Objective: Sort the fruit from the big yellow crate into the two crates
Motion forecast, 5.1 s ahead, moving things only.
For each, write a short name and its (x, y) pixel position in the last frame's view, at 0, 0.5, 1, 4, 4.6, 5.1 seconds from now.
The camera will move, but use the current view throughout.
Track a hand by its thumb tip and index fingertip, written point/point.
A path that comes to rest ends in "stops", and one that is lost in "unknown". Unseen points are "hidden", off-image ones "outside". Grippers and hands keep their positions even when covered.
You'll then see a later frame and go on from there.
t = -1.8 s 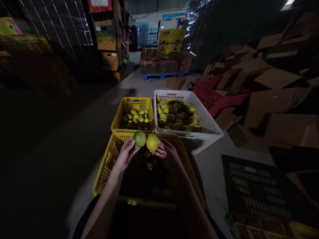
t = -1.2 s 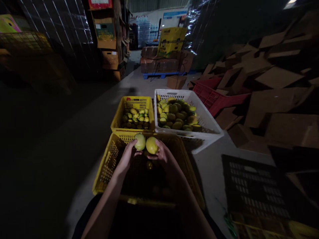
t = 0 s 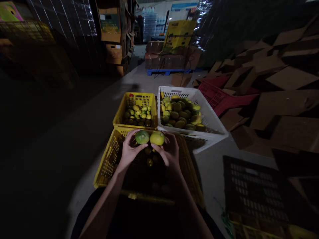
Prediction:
green mango: (142, 137) (131, 142) (116, 144) hidden hidden hidden
yellow mango: (157, 138) (154, 146) (137, 130) hidden hidden hidden
pale yellow mango: hidden hidden hidden hidden (96, 153) (98, 143)
left hand: (146, 144)/(140, 131) (129, 134)/(135, 131) (115, 140)/(115, 135) (99, 149)/(102, 148) (89, 149)/(97, 144) (91, 136)/(102, 139)
right hand: (153, 144)/(161, 134) (154, 145)/(153, 140) (145, 132)/(140, 132) unknown

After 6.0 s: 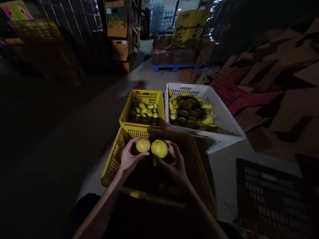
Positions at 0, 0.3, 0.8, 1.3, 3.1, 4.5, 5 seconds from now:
pale yellow mango: (143, 145) (140, 145) (137, 145) (134, 145) (138, 144) (133, 149) (134, 148)
golden yellow mango: (159, 149) (155, 146) (155, 144) (151, 146) (152, 145) (152, 150) (154, 153)
left hand: (148, 153)/(141, 138) (147, 152)/(138, 138) (144, 151)/(138, 139) (143, 152)/(135, 138) (135, 142)/(137, 137) stops
right hand: (155, 157)/(163, 142) (151, 153)/(158, 140) (149, 150)/(158, 139) (146, 152)/(155, 141) (152, 144)/(151, 142) (155, 139)/(146, 140) unknown

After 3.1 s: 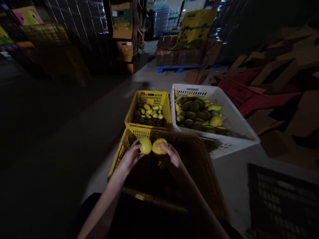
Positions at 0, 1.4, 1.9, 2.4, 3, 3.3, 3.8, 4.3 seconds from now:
pale yellow mango: (145, 145) (140, 151) (141, 150) (141, 161) (139, 153) (142, 148) (143, 148) (156, 173)
golden yellow mango: (159, 147) (159, 152) (162, 156) (166, 161) (162, 153) (164, 148) (164, 148) (181, 149)
left hand: (142, 143)/(144, 139) (139, 141)/(146, 140) (139, 143)/(143, 140) (145, 147)/(148, 157) (137, 141)/(145, 144) (138, 143)/(146, 142) (139, 143)/(146, 142) (158, 163)/(156, 158)

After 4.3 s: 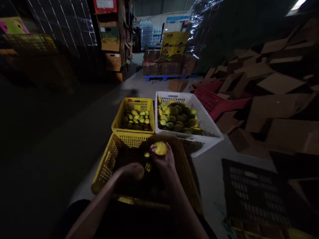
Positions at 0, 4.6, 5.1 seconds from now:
left hand: (141, 163)/(139, 158) (123, 155)/(126, 159) (123, 155)/(126, 159)

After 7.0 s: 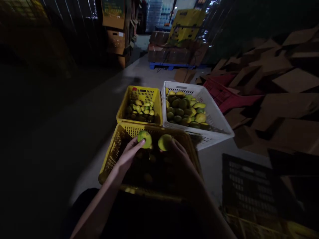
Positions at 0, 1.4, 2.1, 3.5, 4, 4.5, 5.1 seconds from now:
large light green mango: (145, 139) (145, 138) (144, 137) (138, 142) (138, 143) (141, 141) (144, 138)
yellow-green mango: hidden (161, 139) (161, 140) (152, 144) (152, 146) (154, 142) (157, 136)
left hand: (145, 139)/(147, 137) (149, 148)/(142, 131) (137, 140)/(138, 135) (136, 133)/(140, 135) (135, 134)/(139, 141) (138, 133)/(141, 139) (148, 145)/(143, 132)

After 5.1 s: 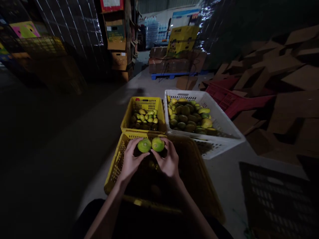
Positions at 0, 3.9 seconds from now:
left hand: (149, 152)/(143, 140) (122, 154)/(125, 152)

